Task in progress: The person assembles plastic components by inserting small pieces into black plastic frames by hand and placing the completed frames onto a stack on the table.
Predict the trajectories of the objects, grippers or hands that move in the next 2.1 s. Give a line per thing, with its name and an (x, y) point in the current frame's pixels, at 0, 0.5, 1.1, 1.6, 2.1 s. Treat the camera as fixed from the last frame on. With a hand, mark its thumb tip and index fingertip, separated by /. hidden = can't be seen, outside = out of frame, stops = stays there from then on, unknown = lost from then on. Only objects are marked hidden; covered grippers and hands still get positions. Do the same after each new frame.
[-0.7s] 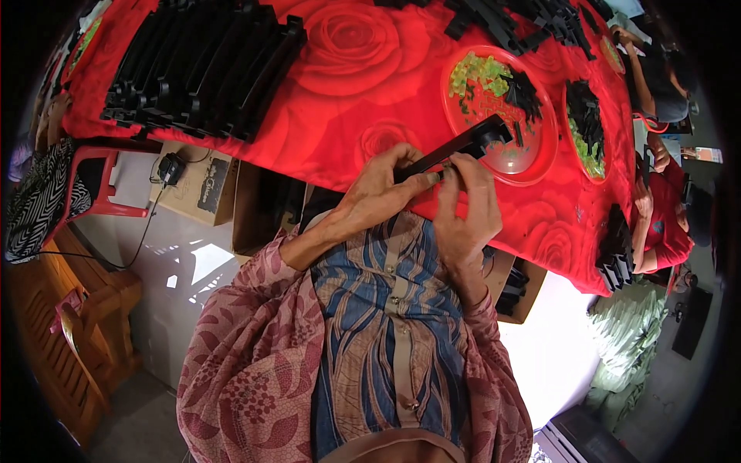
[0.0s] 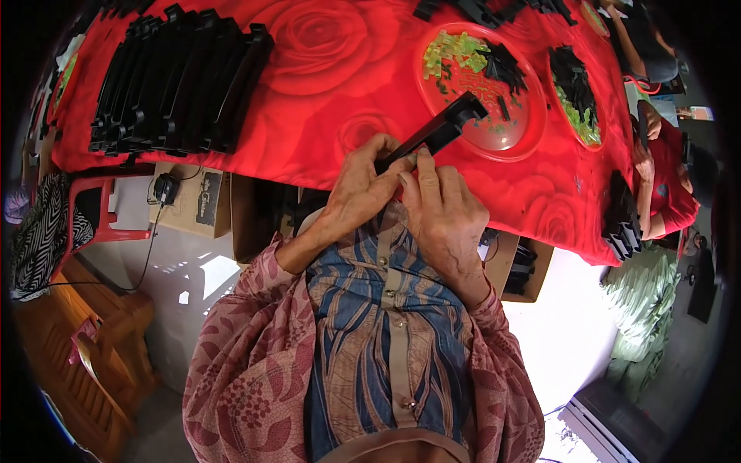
long black plastic frame: (431, 133) (433, 142) (434, 141) (432, 144) (428, 151)
left hand: (408, 161)/(401, 161) (404, 165)/(402, 161) (412, 177)/(406, 163) (410, 177)/(402, 164) (407, 181)/(395, 168)
right hand: (407, 178)/(428, 152) (406, 182)/(426, 160) (427, 169)/(436, 155) (427, 162)/(434, 160) (424, 171)/(431, 171)

